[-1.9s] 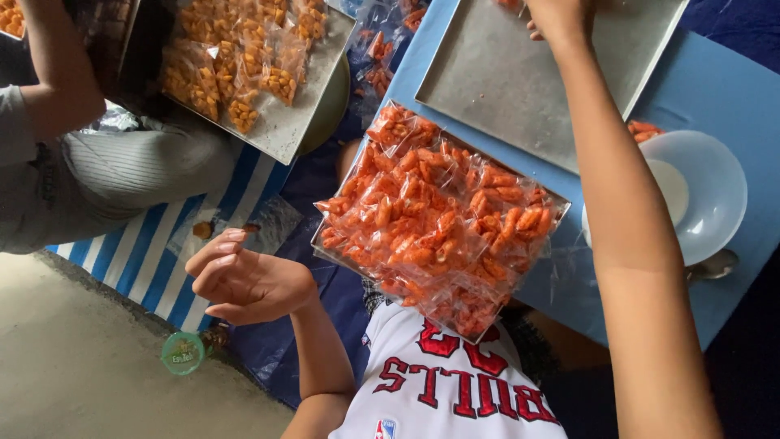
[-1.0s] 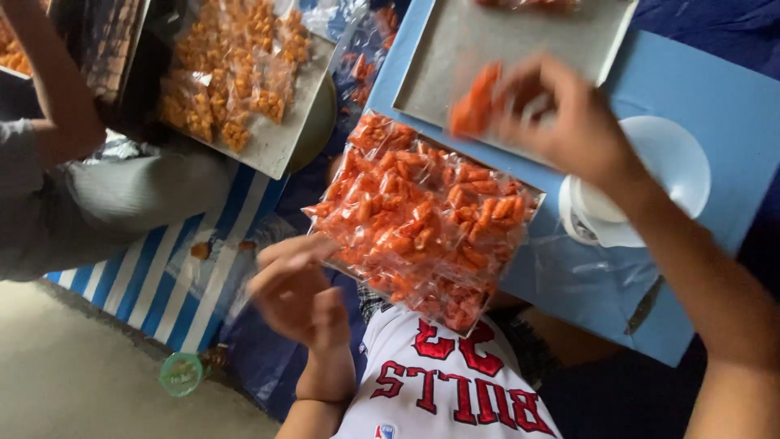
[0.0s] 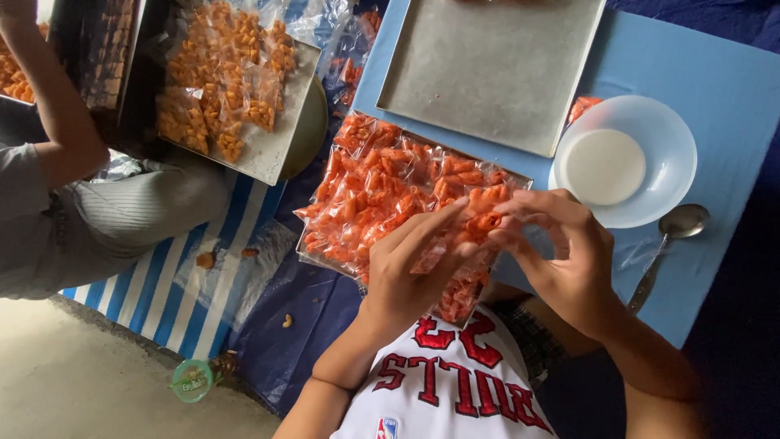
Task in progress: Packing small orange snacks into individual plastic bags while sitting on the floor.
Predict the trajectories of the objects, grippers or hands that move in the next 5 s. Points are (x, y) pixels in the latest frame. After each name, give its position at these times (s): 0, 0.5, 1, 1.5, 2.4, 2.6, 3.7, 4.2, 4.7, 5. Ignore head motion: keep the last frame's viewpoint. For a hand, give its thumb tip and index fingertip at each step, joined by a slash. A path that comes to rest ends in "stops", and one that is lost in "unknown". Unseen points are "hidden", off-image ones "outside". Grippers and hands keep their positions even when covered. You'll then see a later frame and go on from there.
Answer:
small clear bag of orange snacks: (480, 226) (479, 230) (481, 234) (479, 237) (488, 231) (490, 231) (493, 235) (503, 221) (493, 230) (488, 232)
left hand: (473, 250)/(460, 204) (454, 230)/(465, 216) (464, 234)/(477, 220) (471, 236)/(480, 219) (456, 235)/(467, 234) (472, 246)/(469, 227) (472, 234)/(462, 219) (469, 226)/(461, 208) (506, 257)/(491, 192) (495, 245)/(485, 213)
right hand: (496, 239)/(520, 198) (488, 251)/(491, 223) (486, 251)/(497, 223) (476, 243)/(490, 221) (501, 239)/(496, 243) (503, 238)/(496, 244) (504, 228)/(512, 209) (528, 207)/(530, 206) (521, 209)/(525, 204) (505, 213)/(517, 208)

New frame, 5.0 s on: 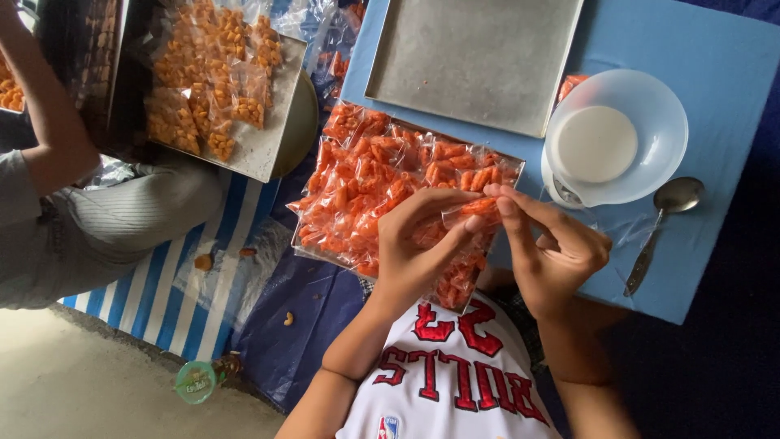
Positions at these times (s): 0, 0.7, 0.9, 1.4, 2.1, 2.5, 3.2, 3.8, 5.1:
small clear bag of orange snacks: (478, 210) (477, 217) (466, 222) (464, 252) (462, 282) (479, 313) (481, 324) (484, 309) (453, 282)
left hand: (485, 222)/(474, 191) (462, 210)/(461, 202) (458, 218)/(462, 208) (457, 251)/(458, 251) (444, 269)/(449, 284) (466, 311)/(472, 323) (457, 302)/(465, 310) (463, 289)/(466, 282) (415, 306)/(413, 303)
right hand: (495, 190)/(506, 184) (506, 216)/(492, 162) (472, 230)/(472, 191) (471, 255)/(476, 246) (530, 271)/(505, 264) (503, 299)/(465, 300) (502, 323)/(479, 321) (494, 327)/(485, 301) (451, 295)/(460, 272)

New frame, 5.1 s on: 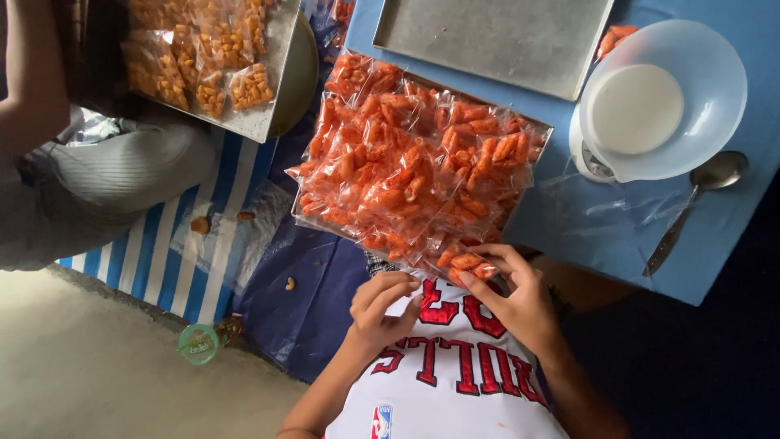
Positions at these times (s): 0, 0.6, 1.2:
small clear bag of orange snacks: (463, 263) (477, 283) (464, 272)
left hand: (422, 290)/(420, 287) (465, 297)/(452, 262) (458, 293)/(461, 291)
right hand: (461, 278)/(470, 253) (477, 296)/(482, 272) (476, 299)/(479, 283)

